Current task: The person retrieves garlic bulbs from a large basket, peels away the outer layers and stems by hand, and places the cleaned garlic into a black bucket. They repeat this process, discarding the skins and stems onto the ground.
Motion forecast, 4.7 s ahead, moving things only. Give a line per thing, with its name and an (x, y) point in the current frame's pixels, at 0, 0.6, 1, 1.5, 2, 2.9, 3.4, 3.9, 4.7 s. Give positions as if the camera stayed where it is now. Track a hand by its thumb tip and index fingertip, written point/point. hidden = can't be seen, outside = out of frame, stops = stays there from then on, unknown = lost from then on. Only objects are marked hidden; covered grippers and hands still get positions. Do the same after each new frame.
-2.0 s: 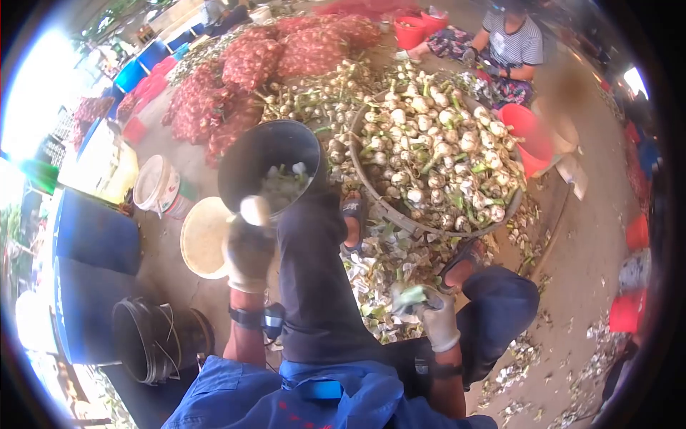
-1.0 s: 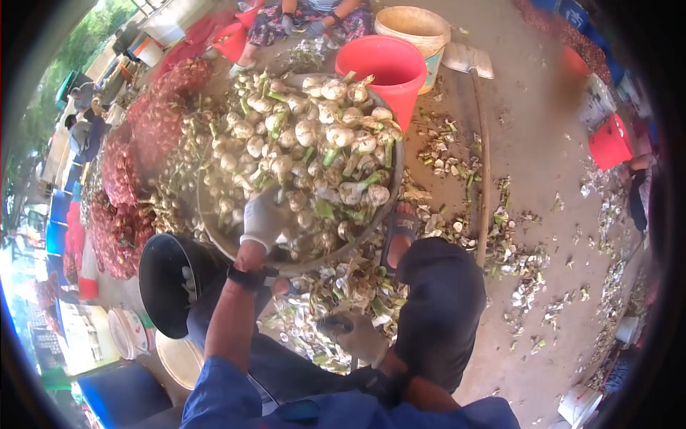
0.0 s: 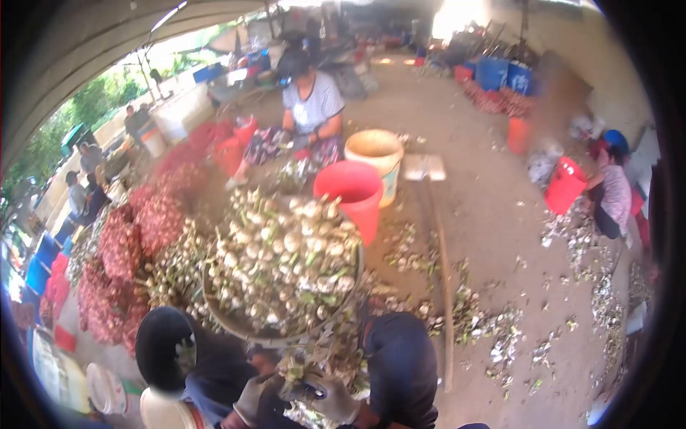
garlic bulb with green stem: (292, 384) (298, 390) (295, 394) (297, 397) (302, 387) (294, 408) (248, 398) (245, 385) (290, 407)
small blue-handled knife: (312, 390) hidden hidden hidden hidden hidden (322, 409) (324, 396) (315, 389)
left hand: (281, 385)/(290, 379) (308, 401)/(298, 378) (270, 383)/(297, 384) (272, 387)/(298, 392) (310, 394)/(294, 373) (278, 393)/(290, 392) (222, 389)/(236, 377) (229, 389)/(227, 383) (282, 407)/(282, 396)
right hand: (301, 390)/(299, 373) (309, 383)/(309, 377) (320, 386)/(316, 378) (314, 394)/(312, 379) (317, 382)/(319, 368) (325, 394)/(322, 382) (317, 414)/(311, 402) (324, 401)/(319, 388) (306, 402)/(304, 386)

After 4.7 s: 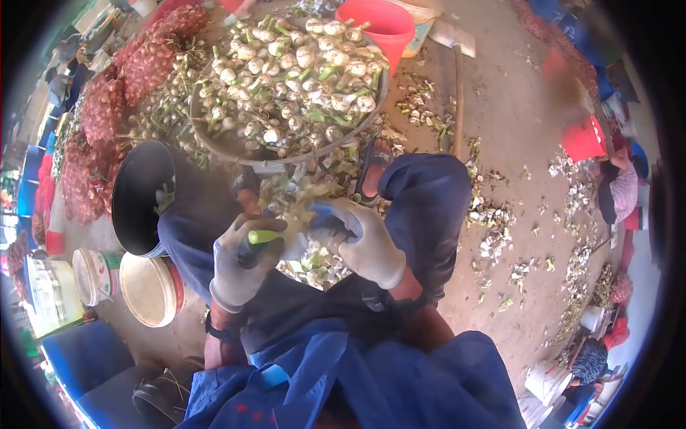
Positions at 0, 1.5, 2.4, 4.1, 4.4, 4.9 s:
garlic bulb with green stem: (289, 246) (338, 44) hidden hidden hidden hidden
small blue-handled knife: (327, 220) (324, 206) (319, 205) hidden hidden (346, 232)
left hand: (278, 246)/(282, 229) (219, 152)/(224, 141) (267, 138)/(267, 117) (282, 219)/(310, 211) (303, 222)/(300, 201) (303, 221)/(294, 213)
right hand: (313, 238)/(312, 215) (317, 213)/(321, 208) (309, 205)/(311, 192) (339, 210)/(327, 199) (334, 215)/(329, 200) (344, 224)/(334, 217)

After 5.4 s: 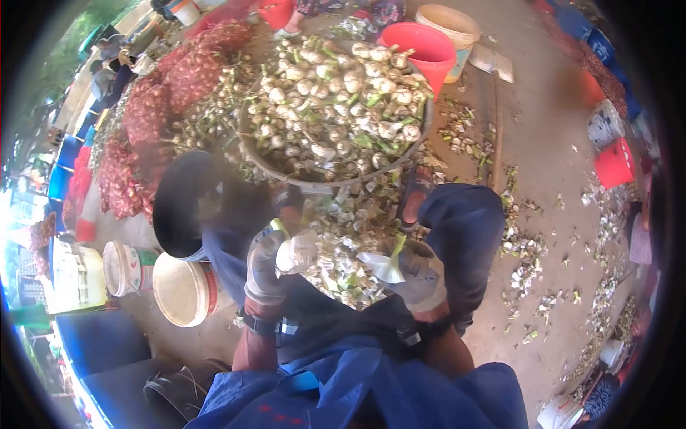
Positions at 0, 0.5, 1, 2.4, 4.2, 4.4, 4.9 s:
garlic bulb with short green stem: (297, 253) (339, 261) (344, 267) (330, 260) (317, 255) (319, 249) (255, 233)
small blue-handled knife: (381, 257) (373, 258) (381, 253) hidden hidden (366, 290) (376, 266)
left hand: (274, 234)/(295, 227) (339, 259)/(337, 245) (341, 261)/(336, 251) (318, 252)/(324, 245) (315, 256)/(317, 244) (308, 251)/(310, 243) (239, 234)/(249, 228)
right hand: (398, 256)/(388, 241) (348, 267)/(358, 237) (372, 253)/(366, 238) (343, 275)/(355, 243) (344, 300)/(332, 286) (353, 298)/(346, 286) (363, 276)/(359, 258)

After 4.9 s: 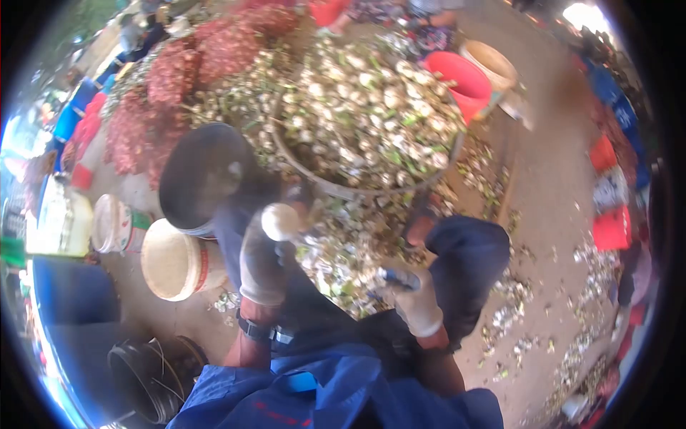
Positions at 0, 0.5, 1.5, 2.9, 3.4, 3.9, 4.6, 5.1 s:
garlic bulb with dry stem: hidden hidden (388, 201) hidden hidden hidden (368, 277) (363, 277)
small blue-handled knife: (394, 278) (380, 247) (393, 234) hidden hidden hidden (401, 261) (396, 272)
left hand: (264, 219)/(274, 215) (265, 171)/(284, 165) (388, 217)/(398, 193) (370, 284)/(373, 246) (367, 274)/(366, 244) unknown
right hand: (380, 285)/(379, 267) (375, 257)/(371, 245) (400, 236)/(392, 234) (372, 277)/(374, 256) (377, 252)/(380, 248) unknown

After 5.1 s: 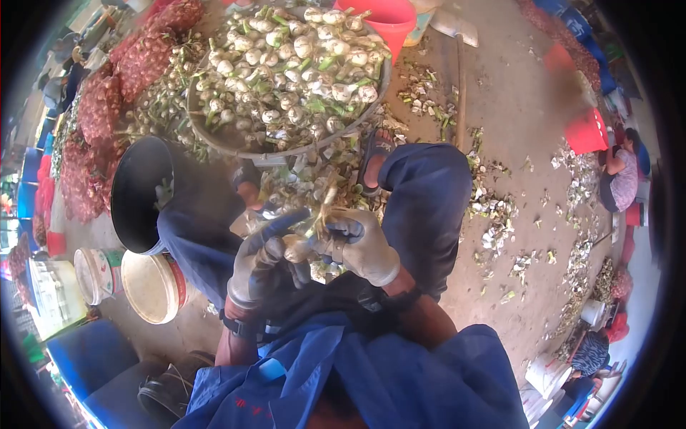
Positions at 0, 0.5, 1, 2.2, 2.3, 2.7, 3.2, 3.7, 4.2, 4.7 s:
garlic bulb with dry stem: (297, 248) (315, 221) (318, 221) (304, 232) (306, 232) (305, 232) (285, 230) (301, 239) (307, 256) (298, 252)
small blue-handled knife: (334, 232) hidden hidden (340, 214) (340, 215) (344, 214) (349, 212) (328, 233) (341, 209) (325, 243)
left hand: (276, 246)/(299, 215) (299, 232)/(297, 207) (310, 237)/(315, 210) (287, 244)/(302, 219) (286, 242)/(301, 219) (286, 235)/(292, 215) (282, 224)/(294, 216) (288, 241)/(293, 222) (292, 238)/(295, 229) (297, 244)/(296, 231)
right hand: (313, 244)/(309, 225) (329, 215)/(328, 206) (347, 213)/(339, 196) (320, 224)/(320, 209) (321, 224)/(322, 209) (331, 233)/(331, 212) (361, 197)/(357, 195) (316, 239)/(314, 218) (327, 228)/(325, 208) (315, 251)/(310, 222)

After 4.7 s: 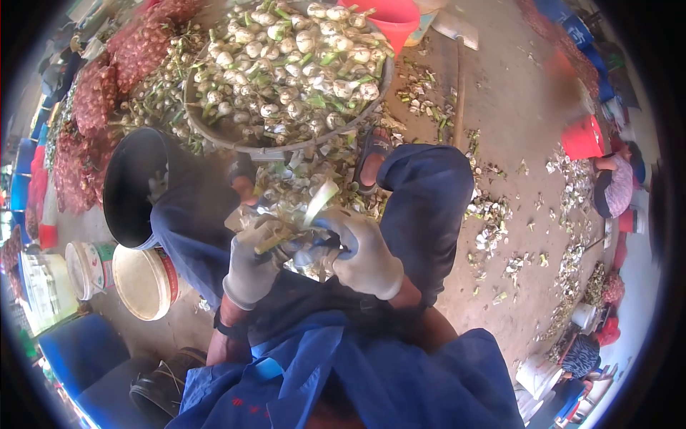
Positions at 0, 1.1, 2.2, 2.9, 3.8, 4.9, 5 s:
garlic bulb with dry stem: (299, 250) (280, 239) (265, 237) (121, 280) hidden hidden hidden
small blue-handled knife: (327, 240) (342, 223) (350, 200) (314, 220) (318, 212) hidden hidden
left hand: (298, 241)/(296, 228) (285, 244)/(265, 206) (274, 248)/(263, 219) (129, 296)/(129, 284) (263, 117)/(267, 105) (263, 125)/(264, 113) (259, 123)/(256, 113)
right hand: (317, 249)/(312, 219) (335, 227)/(332, 212) (356, 195)/(357, 186) (308, 214)/(309, 219) (307, 215)/(308, 211) (296, 218)/(298, 209) (297, 217)/(299, 205)

